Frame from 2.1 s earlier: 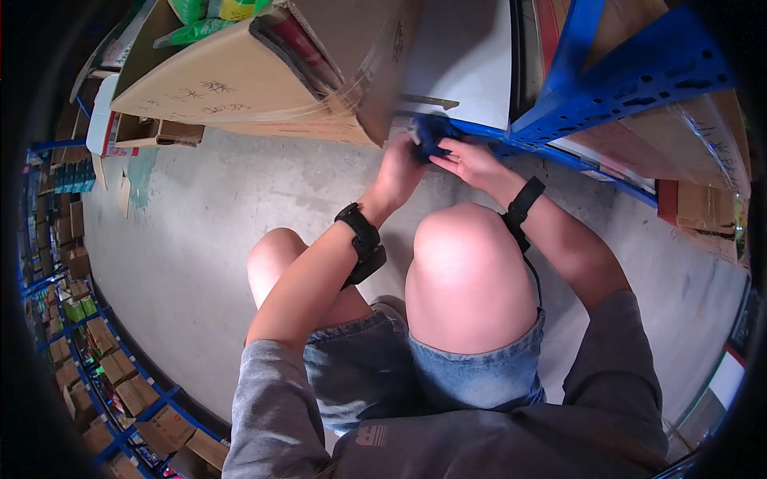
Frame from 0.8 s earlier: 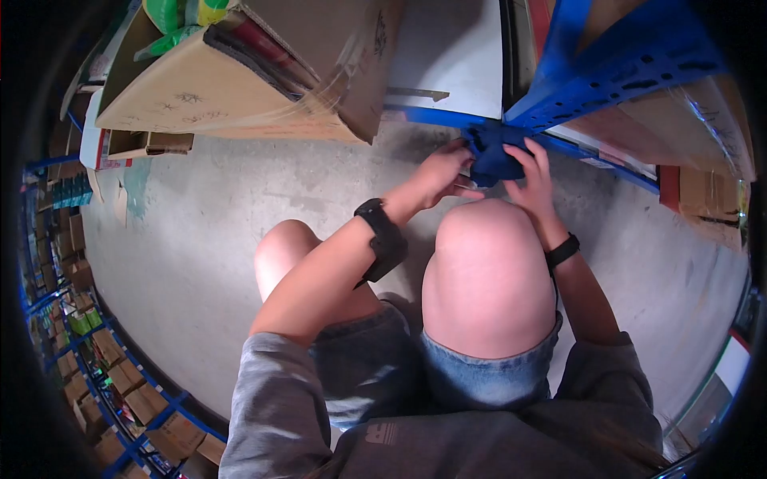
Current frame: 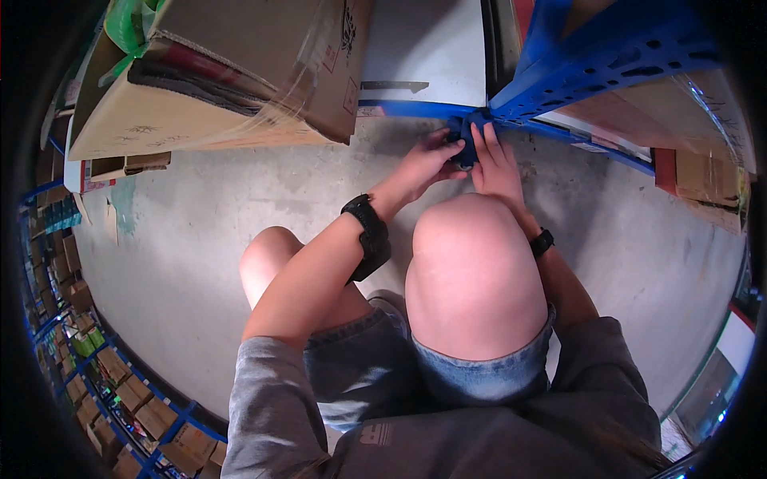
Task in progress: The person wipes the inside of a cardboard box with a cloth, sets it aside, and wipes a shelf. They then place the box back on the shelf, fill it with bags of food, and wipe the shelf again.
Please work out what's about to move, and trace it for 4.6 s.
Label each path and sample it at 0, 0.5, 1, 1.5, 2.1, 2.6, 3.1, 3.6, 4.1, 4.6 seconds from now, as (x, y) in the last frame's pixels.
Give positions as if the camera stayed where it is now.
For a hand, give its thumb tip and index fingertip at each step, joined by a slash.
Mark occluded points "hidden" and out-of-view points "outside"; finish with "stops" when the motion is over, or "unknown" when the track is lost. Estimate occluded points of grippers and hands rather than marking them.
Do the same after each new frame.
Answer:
dark blue cloth: (466, 139) (458, 142) (468, 162) (458, 145) (456, 148) (496, 146) (533, 156) (506, 151) (501, 152) (490, 149)
left hand: (461, 141)/(451, 132) (453, 139)/(454, 129) (461, 153)/(462, 152) (457, 147)/(456, 142) (449, 153)/(450, 144) (483, 151)/(481, 138) (511, 153)/(498, 140) (486, 150)/(487, 144) (484, 149)/(479, 137) (479, 149)/(478, 137)
right hand: (478, 166)/(473, 127) (468, 170)/(468, 135) (478, 172)/(481, 141) (480, 158)/(471, 129) (480, 161)/(475, 132) (523, 140)/(529, 117) (574, 153)/(571, 134) (532, 141)/(535, 125) (529, 143)/(534, 137) (512, 138)/(516, 139)

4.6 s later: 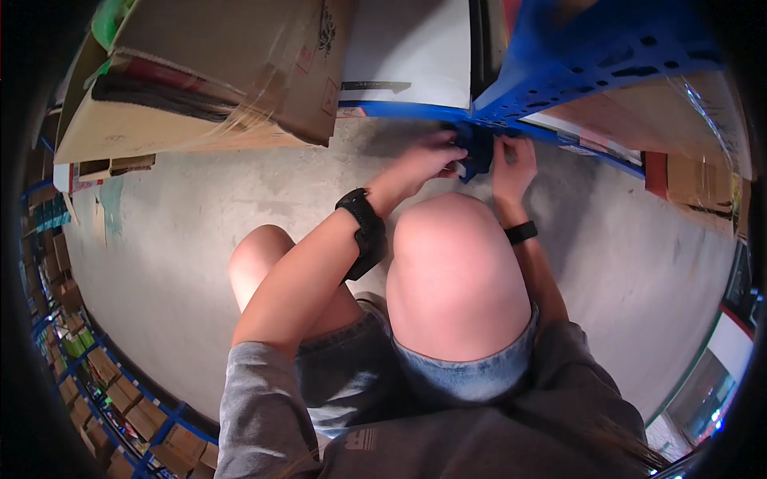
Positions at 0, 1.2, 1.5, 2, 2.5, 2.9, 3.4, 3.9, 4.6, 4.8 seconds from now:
dark blue cloth: (476, 151) (400, 142) (399, 127) (404, 96) (404, 85) (415, 60) (408, 55) (404, 72) (417, 33) (417, 24)
left hand: (464, 151)/(463, 139) (377, 136)/(389, 134) (364, 126)/(382, 120) (383, 142)/(387, 87) (384, 146)/(382, 96) (389, 102)/(383, 63) (201, 254)/(206, 218) unknown
right hand: (498, 140)/(502, 140) (413, 170)/(402, 125) (432, 147)/(435, 134) (426, 142)/(411, 110) (415, 144)/(413, 99) (413, 113)/(413, 71) (372, 101)/(363, 75) (374, 116)/(359, 94) (387, 64)/(362, 44) (385, 50)/(369, 30)

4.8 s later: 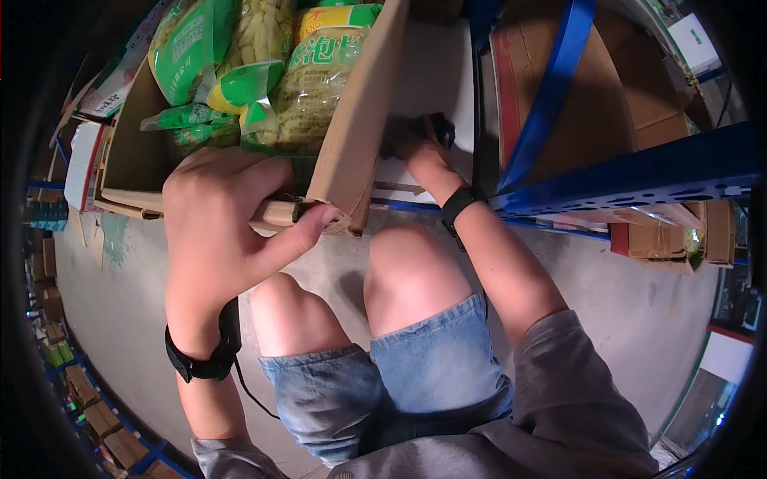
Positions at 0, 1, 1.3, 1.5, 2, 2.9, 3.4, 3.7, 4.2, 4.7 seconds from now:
dark blue cloth: (431, 129) (441, 82) (443, 66) (443, 55) (448, 40) hidden hidden (456, 71) (452, 124) (436, 182)
left hand: (312, 217)/(269, 192) (318, 207)/(273, 189) (317, 214)/(266, 190) (308, 243)/(266, 203) (307, 274)/(261, 213) (310, 236)/(264, 202) (298, 234)/(256, 206) (313, 216)/(262, 203) (319, 213)/(266, 207) (318, 223)/(268, 205)
right hand: (405, 150)/(392, 130) (410, 93)/(407, 83) (405, 72)/(404, 53) (410, 66)/(412, 52) (414, 32)/(420, 25) (446, 44)/(451, 43) (448, 46)/(448, 47) (456, 81)/(453, 85) (448, 139)/(450, 132) (436, 200)/(439, 200)

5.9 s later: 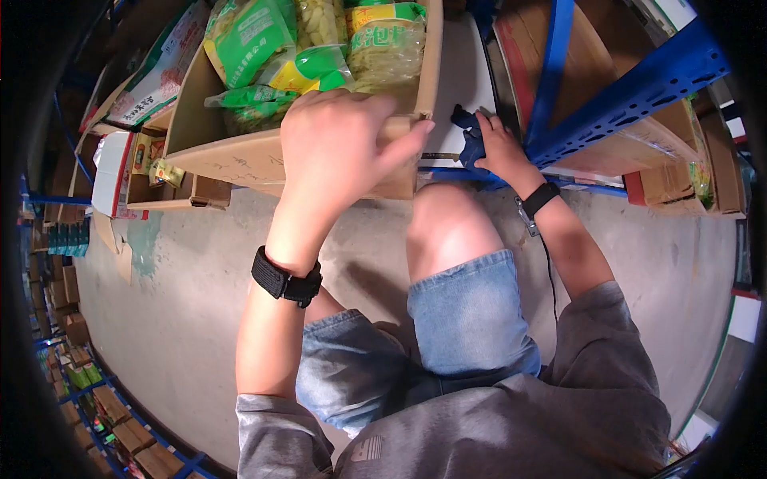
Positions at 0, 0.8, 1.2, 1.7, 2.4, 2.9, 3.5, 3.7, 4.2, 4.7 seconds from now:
dark blue cloth: (472, 144) (457, 152) (467, 135) (475, 111) (489, 206) (483, 144) (492, 202) (474, 169) (469, 152) (462, 146)
right hand: (480, 160)/(478, 113) (471, 152)/(458, 140) (467, 147)/(453, 137) (483, 117)/(473, 104) (500, 213)/(489, 196) (486, 171)/(486, 161) (496, 205)/(494, 182) (480, 162)/(479, 154) (477, 173)/(479, 137) (468, 147)/(460, 122)

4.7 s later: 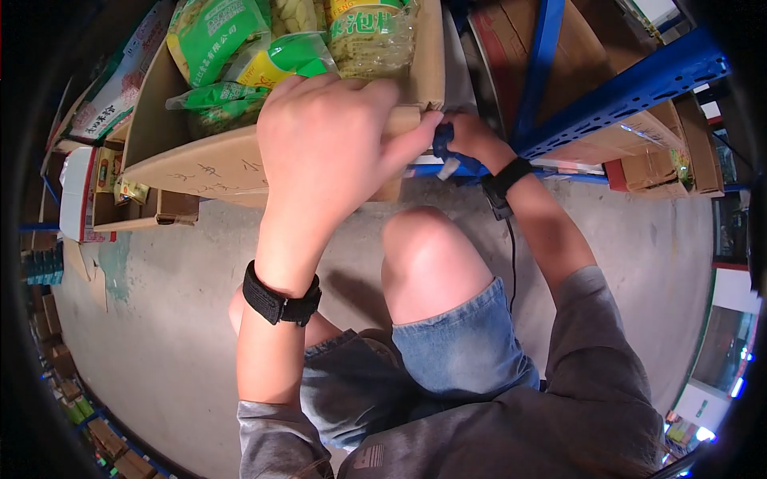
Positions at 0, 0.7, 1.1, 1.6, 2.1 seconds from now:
dark blue cloth: (445, 141) (458, 143) (452, 81) (445, 44) (439, 17)
left hand: (421, 123)/(371, 121) (424, 119)/(373, 116) (422, 115)/(376, 108) (400, 134)/(338, 136) (375, 157)/(340, 136)
right hand: (451, 142)/(441, 116) (460, 152)/(449, 139) (450, 89)/(452, 80) (433, 24)/(432, 25) (432, 21)/(436, 11)

